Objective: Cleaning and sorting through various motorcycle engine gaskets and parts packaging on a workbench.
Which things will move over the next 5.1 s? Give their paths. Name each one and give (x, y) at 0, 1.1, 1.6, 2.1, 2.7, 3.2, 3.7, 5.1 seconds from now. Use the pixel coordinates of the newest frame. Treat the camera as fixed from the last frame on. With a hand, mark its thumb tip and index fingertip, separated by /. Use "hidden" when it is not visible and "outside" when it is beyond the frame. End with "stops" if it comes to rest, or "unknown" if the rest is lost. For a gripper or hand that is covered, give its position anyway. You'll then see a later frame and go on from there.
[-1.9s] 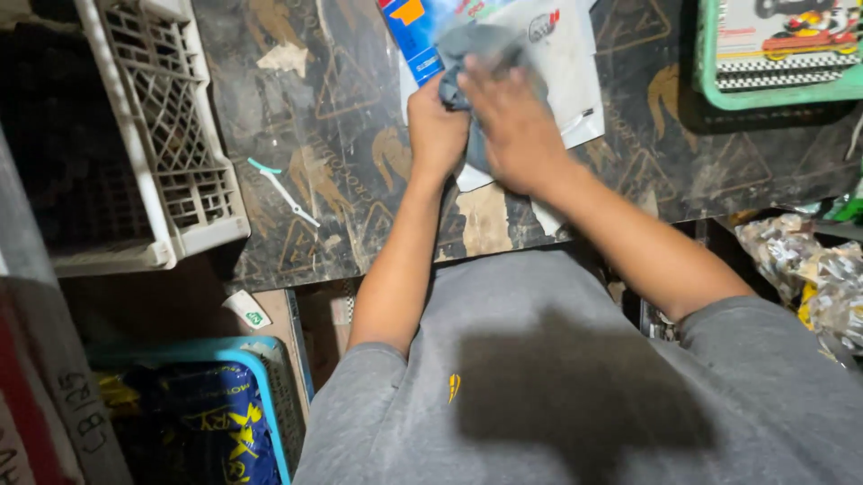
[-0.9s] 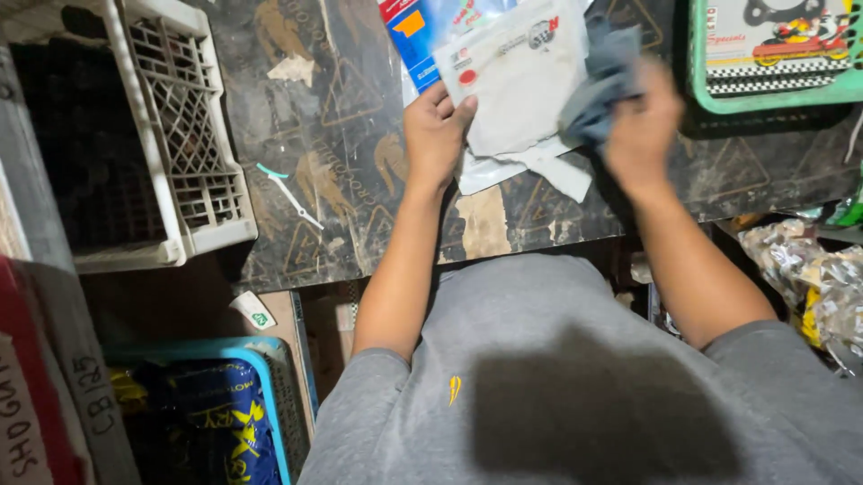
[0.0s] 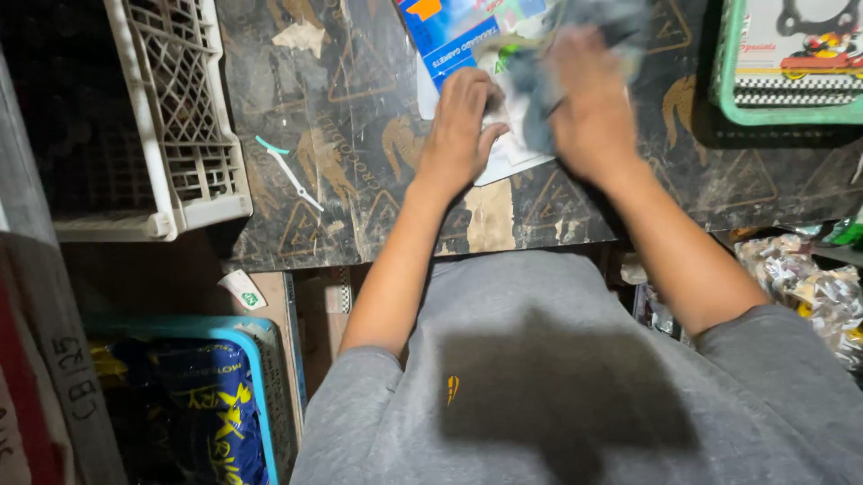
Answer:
blue-gray cleaning rag: (566, 65) (557, 98) (595, 110) (610, 174) stops
white gasket packet with green apple logo: (519, 81) (563, 52) (556, 67) (550, 93) (536, 110) (544, 106) (606, 80) (797, 23)
left hand: (504, 127)/(495, 89) (483, 130)/(485, 41) (502, 131)/(489, 41) (494, 135)/(493, 72) (491, 114)/(489, 112) (488, 83)/(487, 77) (545, 31)/outside (642, 58)/(648, 48)
right hand: (555, 109)/(544, 54) (553, 142)/(541, 88) (569, 153)/(566, 92) (625, 115)/(601, 60) (580, 82)/(592, 27) (601, 87)/(598, 60) (644, 110)/(653, 81) (759, 81)/(794, 42)

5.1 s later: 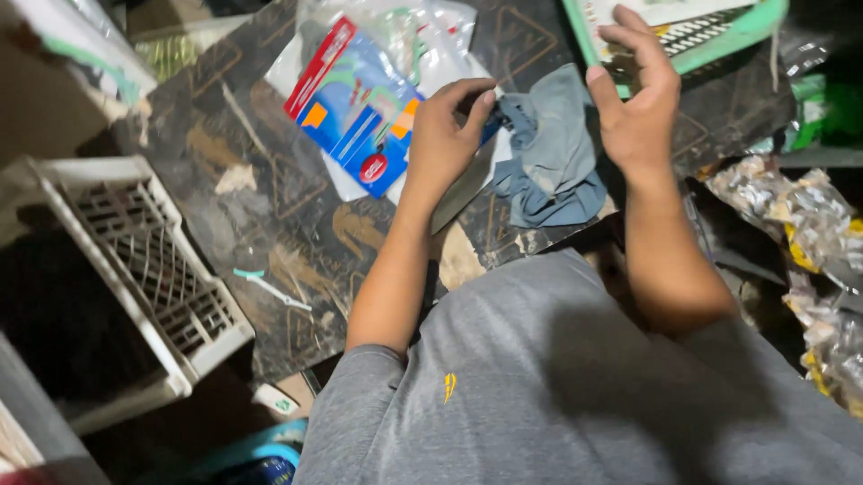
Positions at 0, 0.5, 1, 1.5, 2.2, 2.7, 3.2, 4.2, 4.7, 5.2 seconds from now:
blue-gray cleaning rag: (550, 148) (550, 148) (491, 124) (390, 117) (330, 126) (372, 115) (418, 118) (422, 161) (462, 144) (448, 153)
blue and red Takasago gasket packet: (356, 108) (346, 113) (382, 112) (354, 103) (393, 76) (374, 76) (381, 93) (375, 89) (381, 103) (368, 98)
left hand: (488, 99)/(491, 87) (340, 157)/(271, 142) (357, 185)/(322, 149) (372, 179)/(329, 136) (365, 181)/(343, 164) (364, 176)/(342, 146) (369, 171)/(344, 143) (363, 169)/(337, 145) (323, 158)/(303, 145) (337, 157)/(335, 148)
right hand: (592, 73)/(601, 34) (479, 198)/(463, 106) (476, 108)/(458, 80) (376, 149)/(340, 104) (332, 142)/(301, 125) (380, 154)/(341, 123) (417, 158)/(379, 119) (418, 205)/(407, 184) (438, 69)/(426, 51) (416, 96)/(409, 80)

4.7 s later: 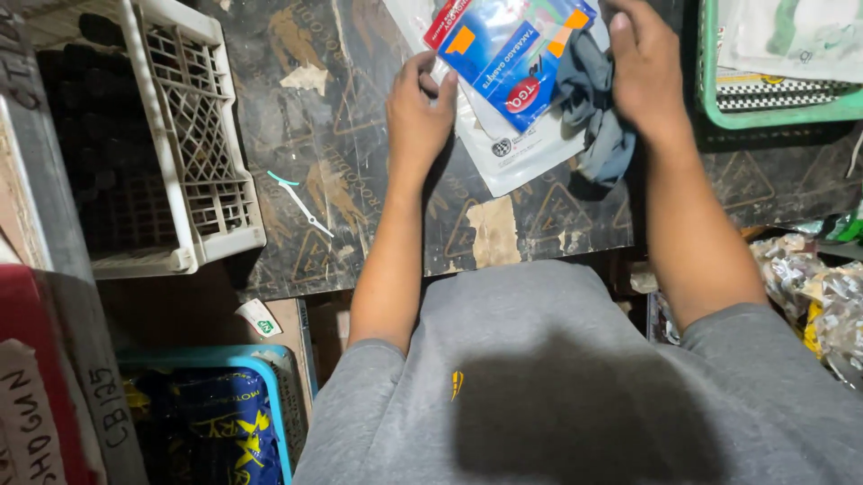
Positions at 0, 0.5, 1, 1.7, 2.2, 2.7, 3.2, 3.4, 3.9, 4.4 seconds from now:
blue-gray cleaning rag: (596, 115) (576, 119) (654, 94) (531, 95) (528, 105) (544, 105) (535, 160) (564, 129) (595, 130) (557, 194)
blue and red Takasago gasket packet: (510, 51) (501, 41) (530, 77) (502, 90) (528, 85) (521, 83) (556, 74) (550, 73) (554, 93) (561, 87)
left hand: (452, 78)/(435, 58) (479, 78)/(470, 72) (469, 131)/(506, 86) (474, 119)/(472, 106) (479, 126)/(488, 72) (489, 126)/(488, 88) (492, 124)/(492, 103) (504, 120)/(501, 92) (505, 105)/(504, 99) (503, 141)/(522, 76)
right hand: (615, 28)/(605, 7) (568, 51)/(570, 32) (744, 16)/outside (564, 105)/(537, 50) (533, 107)/(527, 65) (543, 125)/(534, 65) (558, 169)/(536, 120) (581, 161)/(563, 107) (610, 149)/(584, 117) (577, 190)/(550, 173)

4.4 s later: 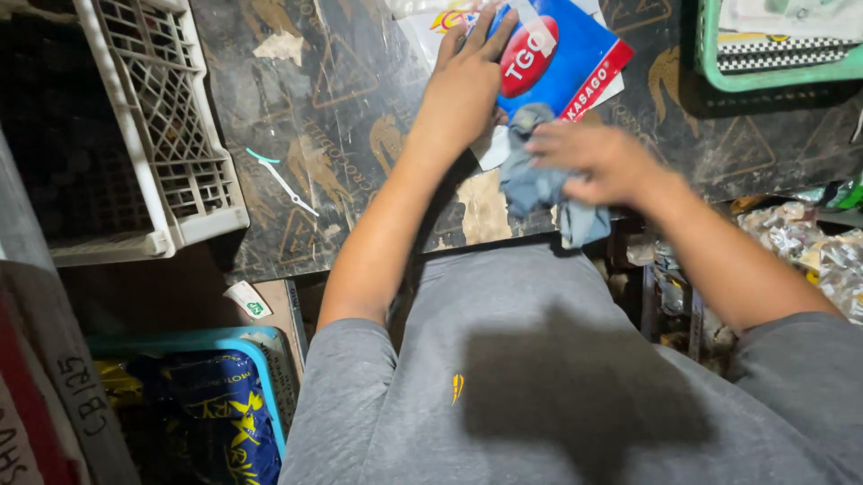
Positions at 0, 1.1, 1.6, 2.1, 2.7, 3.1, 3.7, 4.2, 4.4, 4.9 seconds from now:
blue-gray cleaning rag: (546, 175) (506, 77) (523, 65) (500, 109) (533, 125) (633, 84) (672, 43) stops
blue and red Takasago gasket packet: (553, 57) (554, 50) (524, 68) (563, 50) (540, 56) (537, 57) (543, 60) (497, 90) (543, 41) (632, 3)
left hand: (491, 116)/(511, 44) (471, 98)/(478, 48) (463, 93)/(469, 56) (464, 94)/(472, 57) (470, 93)/(476, 52) (477, 80)/(448, 59) (451, 54)/(430, 41) (473, 57)/outside (441, 29)/outside (545, 9)/(545, 13)
right hand: (568, 170)/(539, 151) (529, 104)/(523, 38) (547, 90)/(517, 39) (513, 136)/(497, 71) (541, 149)/(520, 106) (628, 125)/(611, 58) (573, 135)/(584, 114) (566, 136)/(578, 77) (582, 118)/(601, 78) (628, 105)/(616, 120)

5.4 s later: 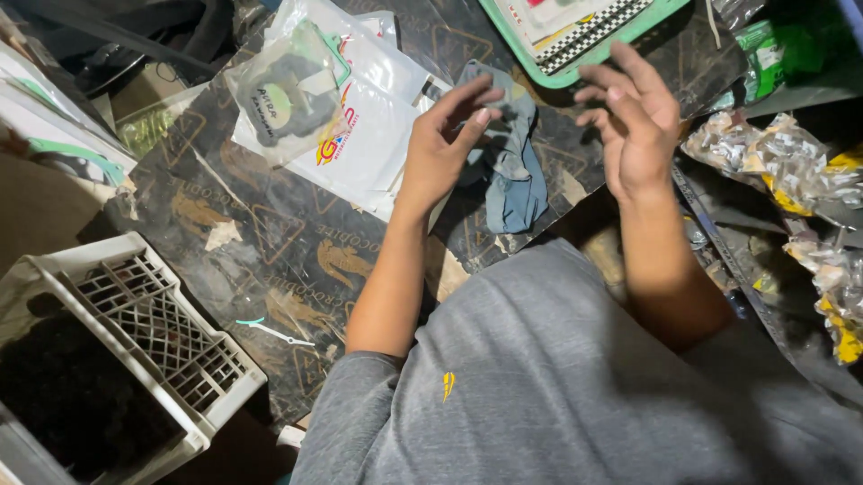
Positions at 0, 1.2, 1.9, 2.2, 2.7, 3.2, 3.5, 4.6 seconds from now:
blue-gray cleaning rag: (507, 151) (550, 109) (541, 128) (530, 140) (521, 155) (455, 136) (446, 151) (431, 159)
clear packet with dark gasket: (286, 92) (372, 99) (433, 130) (396, 136) (440, 140) (451, 147) hidden hidden
left hand: (487, 116)/(484, 76) (436, 137)/(417, 106) (436, 147)/(410, 133) (406, 158)/(362, 146) (434, 172)/(402, 138) (455, 186)/(426, 149) (455, 191)/(414, 145) (448, 189)/(406, 152)
right hand: (609, 94)/(615, 46) (544, 119)/(526, 97) (562, 96)/(544, 70) (542, 112)/(533, 85) (526, 125)/(521, 91) (468, 152)/(439, 116) (464, 168)/(431, 147) (456, 171)/(419, 148)

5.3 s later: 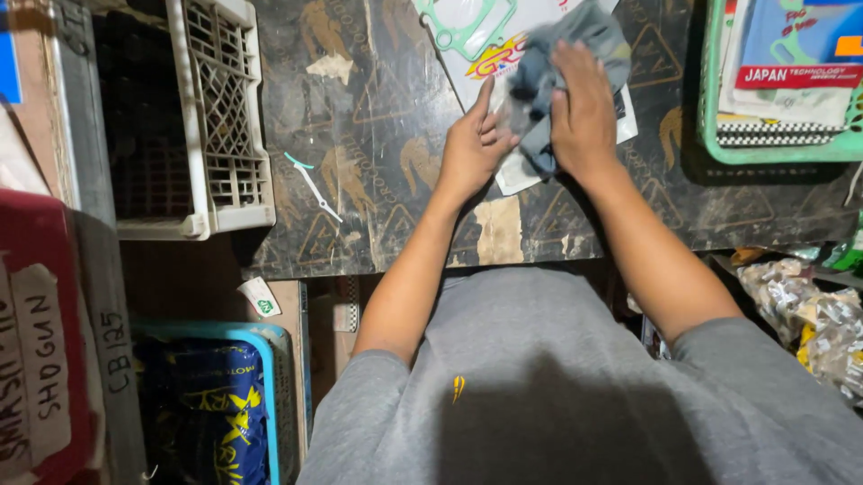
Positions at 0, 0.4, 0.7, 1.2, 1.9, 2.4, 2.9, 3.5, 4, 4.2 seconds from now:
blue-gray cleaning rag: (566, 78) (528, 113) (555, 102) (525, 146) (583, 153) (588, 183) (600, 112) (521, 137) (536, 115) (540, 113)
clear packet with dark gasket: (519, 101) (517, 112) (515, 118) (531, 81) (526, 101) (545, 108) (537, 141) (534, 119) (518, 137) (517, 143)
left hand: (510, 147)/(487, 82) (502, 147)/(482, 79) (504, 151)/(492, 104) (487, 127)/(477, 95) (493, 131)/(475, 99) (517, 144)/(519, 101) (507, 142)/(499, 125) (487, 137)/(486, 129) (493, 136)/(496, 121) (481, 139)/(494, 119)
right hand: (542, 104)/(535, 69) (529, 154)/(514, 108) (546, 142)/(544, 92) (525, 182)/(502, 150) (616, 123)/(597, 92) (587, 117)/(580, 114) (633, 99)/(642, 60) (511, 164)/(525, 137) (545, 153)/(541, 93) (522, 159)/(517, 123)

